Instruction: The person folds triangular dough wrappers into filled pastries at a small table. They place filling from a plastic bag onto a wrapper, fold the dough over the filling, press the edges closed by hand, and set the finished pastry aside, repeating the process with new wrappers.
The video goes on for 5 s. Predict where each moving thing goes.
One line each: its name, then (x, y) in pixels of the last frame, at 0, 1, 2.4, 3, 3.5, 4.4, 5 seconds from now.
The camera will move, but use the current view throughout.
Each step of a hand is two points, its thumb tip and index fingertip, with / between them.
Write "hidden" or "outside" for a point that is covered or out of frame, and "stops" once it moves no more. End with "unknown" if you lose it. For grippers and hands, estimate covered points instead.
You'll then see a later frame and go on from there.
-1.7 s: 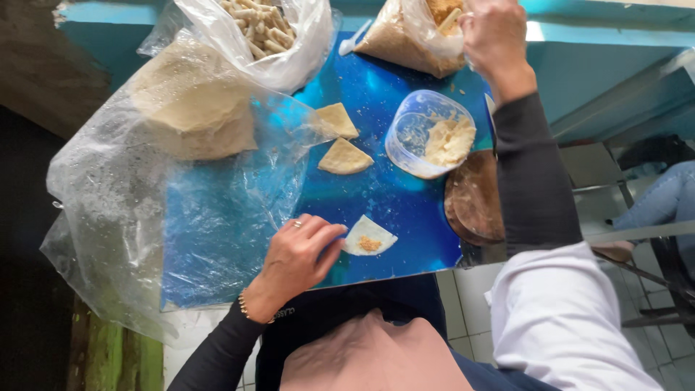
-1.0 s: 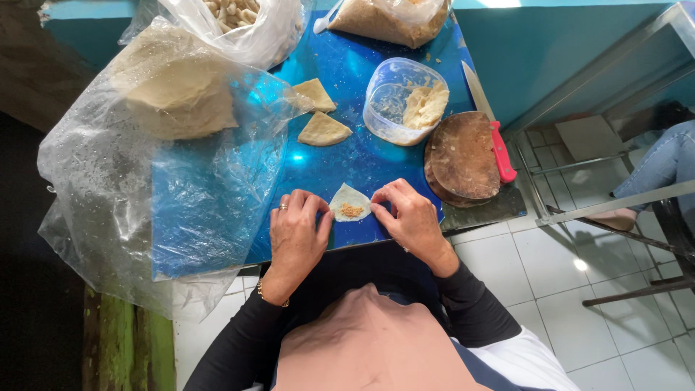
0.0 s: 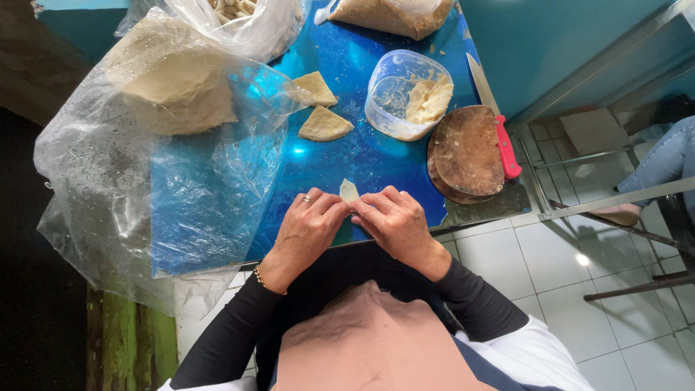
dough wrapper with orange filling: (350, 197) (347, 194) (350, 187) (348, 164) hidden hidden hidden
left hand: (344, 215)/(346, 207) (343, 204)/(338, 197) (343, 192)/(338, 189) (323, 167)/(328, 158) (324, 176)/(329, 163) (302, 146)/(308, 135) (307, 150)/(315, 133)
right hand: (355, 221)/(354, 203) (355, 205)/(353, 200) (357, 191)/(356, 183) (351, 166)/(346, 154) (314, 11)/outside (324, 128)/(325, 128) (324, 116)/(328, 116)

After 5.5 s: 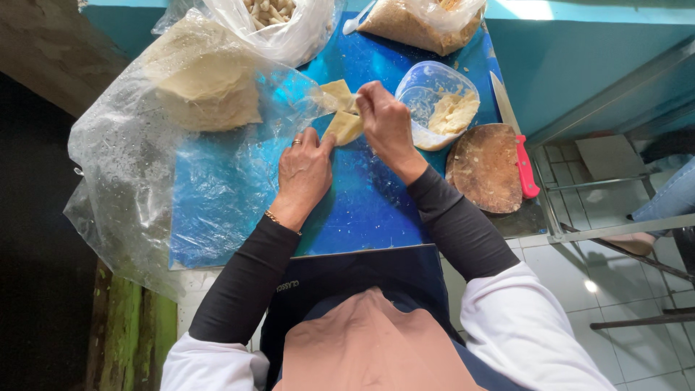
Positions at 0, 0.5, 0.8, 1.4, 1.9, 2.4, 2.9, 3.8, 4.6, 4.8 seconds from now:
thin triangular dough wrapper: (354, 109) (373, 129) (351, 137) (385, 124) (358, 185) (352, 184) (368, 207) stops
thin triangular dough wrapper: hidden (370, 127) (348, 133) (316, 127) (323, 120) (326, 143) (342, 165) (357, 188) (362, 186) (361, 183)
left hand: (324, 154)/(332, 138) (340, 139)/(342, 129) (349, 140)/(343, 137) (309, 120)/(308, 120) (320, 127)/(318, 108) (324, 149)/(324, 130) (341, 172)/(342, 153) (358, 213)/(354, 209) (348, 202)/(342, 189) (344, 172)/(340, 167)
right hand: (360, 95)/(363, 94) (371, 125)/(375, 116) (349, 153)/(354, 135) (410, 114)/(403, 110) (378, 202)/(365, 188) (348, 194)/(354, 188) (374, 171)/(361, 165) (366, 197)/(363, 188) (422, 130)/(423, 110) (398, 133)/(393, 120)

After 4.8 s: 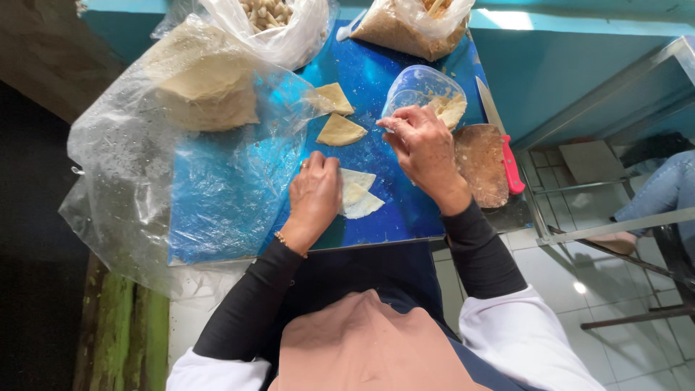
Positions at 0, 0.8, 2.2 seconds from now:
left hand: (338, 175)/(334, 171) (342, 163)/(346, 153) (351, 192)/(352, 184)
right hand: (389, 137)/(384, 124) (373, 179)/(377, 176) (373, 203)/(377, 201)

